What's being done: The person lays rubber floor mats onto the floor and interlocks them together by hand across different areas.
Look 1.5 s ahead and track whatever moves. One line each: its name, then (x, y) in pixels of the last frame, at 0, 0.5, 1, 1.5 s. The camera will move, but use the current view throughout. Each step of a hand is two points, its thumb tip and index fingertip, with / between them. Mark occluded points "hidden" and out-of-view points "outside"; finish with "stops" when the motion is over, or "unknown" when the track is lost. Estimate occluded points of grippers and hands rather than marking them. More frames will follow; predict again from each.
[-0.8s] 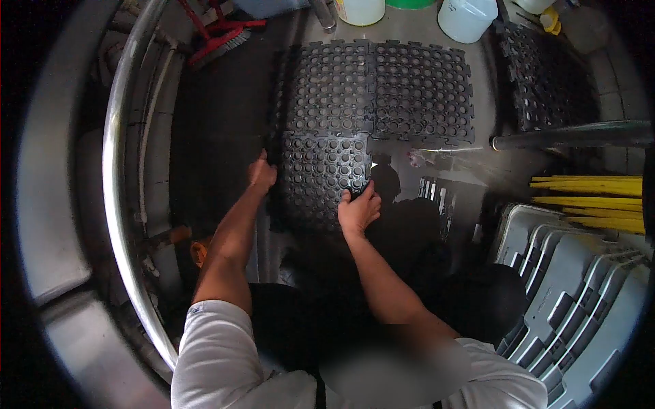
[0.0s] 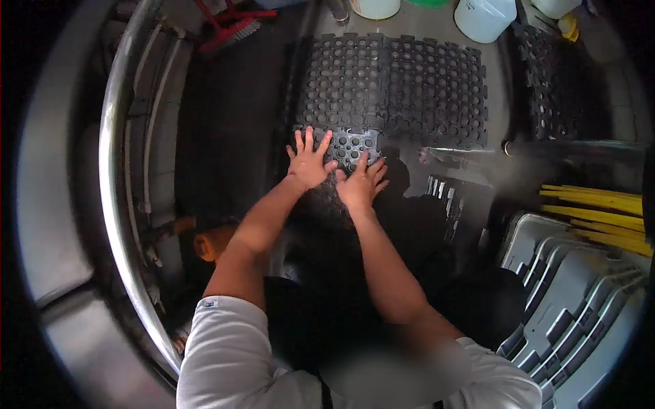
left hand: (336, 166)/(329, 133) (354, 158)/(350, 127) unknown
right hand: (341, 172)/(369, 154) (347, 166)/(367, 149) (528, 59)/(554, 67) (547, 71)/(567, 95)

